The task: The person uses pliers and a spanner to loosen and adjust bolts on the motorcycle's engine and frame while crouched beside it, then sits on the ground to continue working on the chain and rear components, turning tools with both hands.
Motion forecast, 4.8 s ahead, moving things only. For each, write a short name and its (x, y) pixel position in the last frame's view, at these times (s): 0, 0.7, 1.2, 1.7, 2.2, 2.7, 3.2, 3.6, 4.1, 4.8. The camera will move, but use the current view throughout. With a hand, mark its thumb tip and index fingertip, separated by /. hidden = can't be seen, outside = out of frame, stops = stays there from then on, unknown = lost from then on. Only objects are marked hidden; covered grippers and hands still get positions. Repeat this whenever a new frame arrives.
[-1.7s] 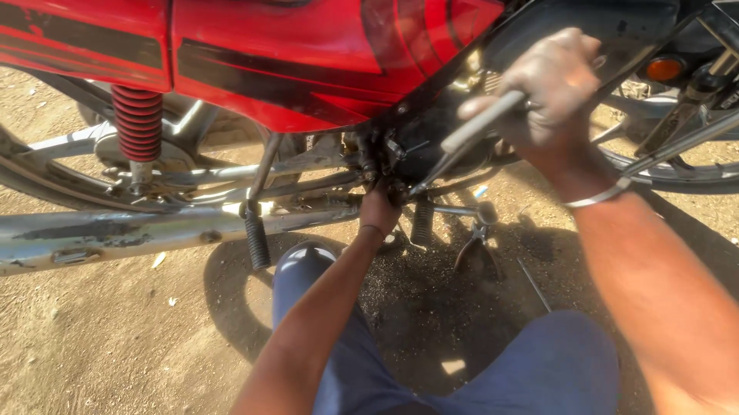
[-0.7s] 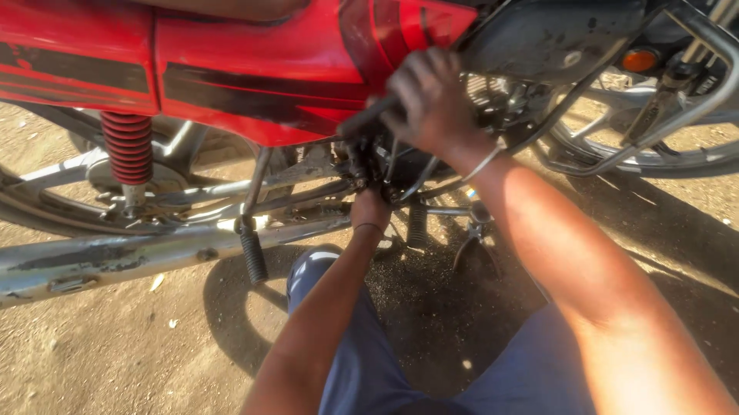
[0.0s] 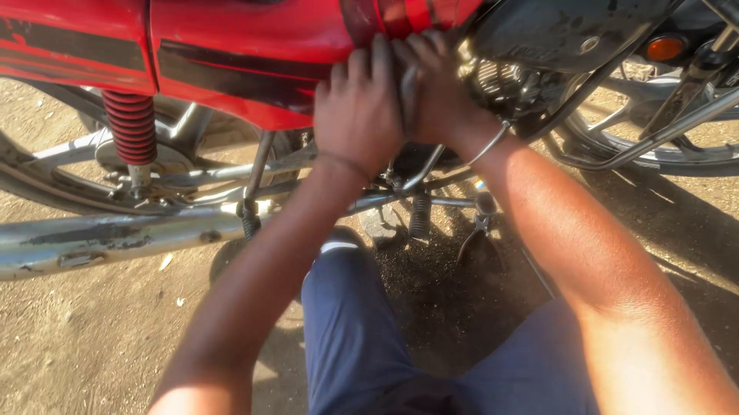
T-handle socket wrench: (398, 133) (392, 144) (390, 137) (400, 131) (397, 143) (668, 180) (565, 264) (511, 230) (483, 233) (486, 238)
left hand: (406, 76)/(378, 38) (394, 80)/(369, 77) (392, 79)/(365, 64) (379, 75)/(372, 43) (405, 103)/(392, 77) (435, 207)/(438, 219) (435, 213)/(424, 209) (438, 212)/(425, 197) (437, 212)/(420, 191) (437, 213)/(423, 197)
right hand: (392, 87)/(394, 59) (397, 85)/(401, 63) (400, 82)/(404, 63) (404, 81)/(400, 53) (395, 89)/(414, 64) (648, 231)/(622, 219) (619, 256)/(593, 250) (514, 231)/(505, 239) (494, 232)/(494, 234) (486, 238)/(490, 242)

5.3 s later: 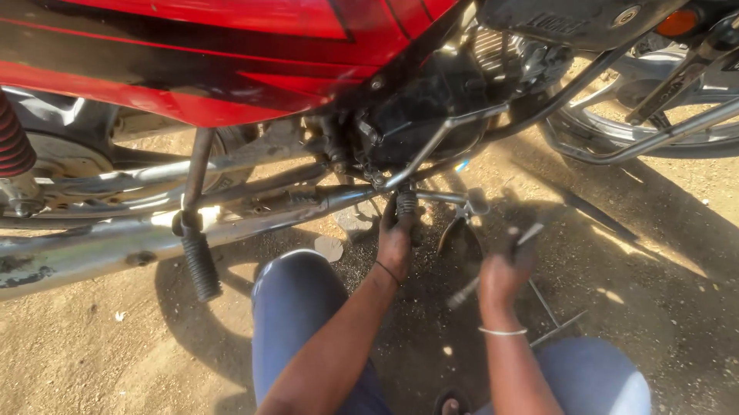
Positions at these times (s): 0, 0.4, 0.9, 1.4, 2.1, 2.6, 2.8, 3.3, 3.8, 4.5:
T-handle socket wrench: (508, 254) (524, 279) (445, 348) (425, 344) stops
pliers with brown handles: (460, 227) (460, 227) (460, 227) (449, 231) (450, 231) (377, 261) (393, 268) (444, 289) (444, 252) (441, 240)
left hand: (416, 213)/(399, 192) (419, 214)/(413, 204) (428, 214)/(416, 206) (409, 219)/(388, 204) (409, 216)/(387, 208) (417, 222)/(392, 207) (418, 226)/(397, 211) (420, 237)/(414, 228) (433, 239)/(424, 222) (467, 285)/(415, 236)
right hand: (504, 232)/(495, 243) (519, 259)/(515, 266) (435, 320)/(440, 328) (433, 249)/(468, 236) (435, 248)/(451, 248) (378, 310)/(381, 302) (415, 325)/(409, 312) (444, 327)/(438, 311) (455, 282)/(443, 275) (459, 271)/(453, 267)

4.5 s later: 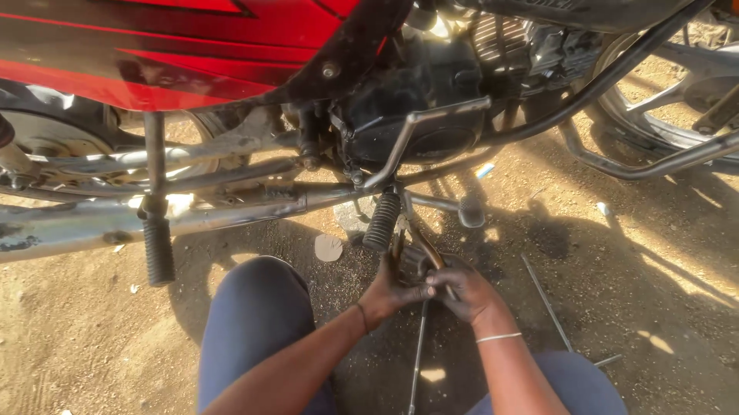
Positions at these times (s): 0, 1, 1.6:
left hand: (435, 294)/(395, 234) (450, 286)/(383, 247) (457, 295)/(383, 253)
right hand: (430, 277)/(426, 272) (424, 264)/(420, 260) (433, 253)/(434, 255)

